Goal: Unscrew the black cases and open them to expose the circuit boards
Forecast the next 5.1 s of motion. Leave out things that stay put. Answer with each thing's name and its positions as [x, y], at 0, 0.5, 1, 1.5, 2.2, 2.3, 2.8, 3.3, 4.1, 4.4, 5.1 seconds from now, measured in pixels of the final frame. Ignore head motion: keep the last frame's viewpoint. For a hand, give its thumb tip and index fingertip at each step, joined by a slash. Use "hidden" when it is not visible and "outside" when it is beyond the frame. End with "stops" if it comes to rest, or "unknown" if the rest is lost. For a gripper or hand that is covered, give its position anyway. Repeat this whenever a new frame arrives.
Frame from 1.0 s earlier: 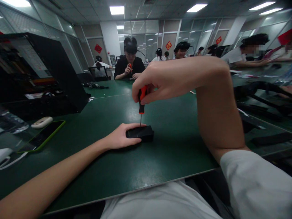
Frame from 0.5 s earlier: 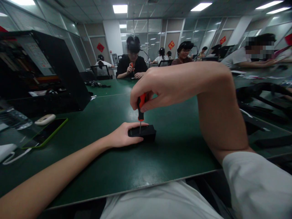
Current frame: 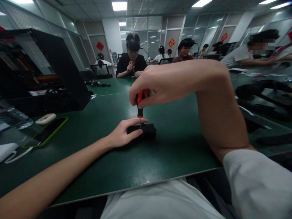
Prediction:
orange and black screwdriver: [140, 110] [141, 111] [141, 110] [140, 110] [139, 111] [138, 111] [136, 112] [145, 112] [159, 110] [163, 109] [161, 112]
left hand: [143, 131]/[149, 123] [144, 128]/[150, 132] [144, 127]/[149, 134] [144, 126]/[150, 131] [145, 128]/[150, 132] [145, 128]/[149, 132] [144, 127]/[149, 132] [145, 129]/[150, 132] [154, 136]/[151, 127] [147, 137]/[147, 128] [147, 137]/[147, 129]
right hand: [136, 110]/[135, 108] [136, 106]/[136, 107] [136, 103]/[135, 106] [135, 104]/[134, 107] [138, 107]/[134, 109] [138, 109]/[131, 108] [135, 108]/[124, 100] [133, 112]/[131, 102] unknown

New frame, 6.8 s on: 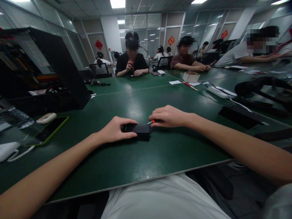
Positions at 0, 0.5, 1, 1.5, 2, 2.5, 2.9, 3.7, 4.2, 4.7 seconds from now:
orange and black screwdriver: [153, 122] [153, 121] [151, 122] [149, 121] [152, 121] [150, 119] [146, 119] [151, 121] stops
black case with green circuit board: [139, 135] [140, 133] [139, 133] [140, 134] [139, 133] [138, 131] [138, 131] [136, 132] [200, 95] [206, 99]
flat black case lid: [137, 128] [138, 126] [138, 126] [138, 126] [137, 125] [126, 109] [128, 113] [127, 112] [132, 113] [137, 116]
left hand: [137, 135]/[138, 125] [139, 133]/[138, 122] [139, 133]/[139, 123] [139, 133]/[139, 123] [139, 130]/[139, 122] [122, 103]/[132, 112] [127, 106]/[130, 113] [124, 110]/[126, 109] [127, 113]/[128, 110] [134, 116]/[134, 115]
right hand: [152, 127]/[150, 122] [152, 123]/[150, 121] [152, 123]/[148, 122] [150, 124]/[144, 123] [152, 123]/[147, 123] [149, 122]/[145, 117] [147, 122]/[144, 120] [139, 136]/[130, 124] [194, 95]/[196, 92] [154, 104]/[152, 106]

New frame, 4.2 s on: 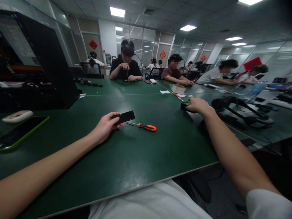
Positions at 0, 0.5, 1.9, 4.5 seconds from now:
flat black case lid: [125, 117] [130, 121] [191, 103] [191, 103]
black plastic case: [203, 130] [203, 130] [203, 130] [211, 127]
left hand: [120, 118]/[121, 114] [127, 121]/[127, 120] [132, 125]/[135, 124] [127, 135]/[131, 143]
right hand: [181, 105]/[183, 103] [147, 110]/[145, 112] [188, 104]/[190, 102] [205, 120]/[209, 120]

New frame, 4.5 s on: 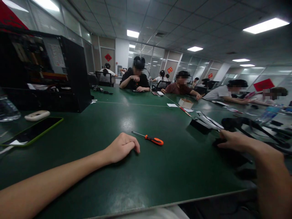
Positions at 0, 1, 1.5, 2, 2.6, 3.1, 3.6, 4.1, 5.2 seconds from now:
orange and black screwdriver: [150, 139] [150, 139] [151, 129] [161, 121] [157, 120] [158, 120] [159, 119] [160, 120] [156, 124]
black plastic case: [227, 150] [144, 145] stops
left hand: [134, 146]/[138, 155] [144, 150]/[146, 136] [144, 150]/[146, 141] [145, 150]/[148, 142] [145, 150]/[148, 141] [145, 150]/[149, 141] [145, 150]/[150, 141] [144, 150]/[149, 141] [143, 153]/[146, 141]
right hand: [217, 140]/[221, 141] [154, 141]/[153, 139] [158, 133]/[154, 132] [161, 117]/[160, 117] [158, 115]/[156, 115] [160, 116]/[158, 116] [159, 115]/[160, 115] [161, 114]/[163, 116] [156, 121]/[152, 121]

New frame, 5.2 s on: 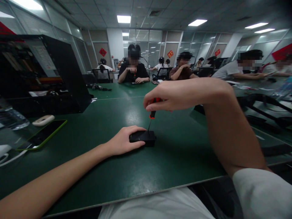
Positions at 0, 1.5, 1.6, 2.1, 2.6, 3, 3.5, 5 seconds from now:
orange and black screwdriver: [152, 114] [144, 114] [144, 115] [143, 117] [141, 121] [139, 122] [141, 122] [173, 122]
right hand: [151, 110]/[148, 112] [144, 114]/[140, 114] [143, 116]/[140, 116] [142, 117]/[139, 118] [137, 117]/[134, 121] [138, 117]/[129, 120] [137, 115]/[140, 121] [169, 114]/[184, 120]

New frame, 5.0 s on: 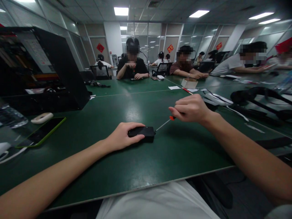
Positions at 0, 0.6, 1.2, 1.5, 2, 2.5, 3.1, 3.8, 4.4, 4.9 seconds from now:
orange and black screwdriver: [173, 117] [172, 117] [173, 117] [170, 119] [170, 119] [170, 118] [160, 122] [157, 123] [157, 124] [152, 124]
right hand: [169, 109]/[184, 115] [168, 109]/[182, 116] [169, 109]/[182, 116] [165, 110]/[176, 119] [162, 110]/[176, 118] [163, 109]/[174, 118] [154, 117]/[164, 125] [155, 130]/[156, 124] [155, 130]/[157, 125] [154, 127]/[147, 123]

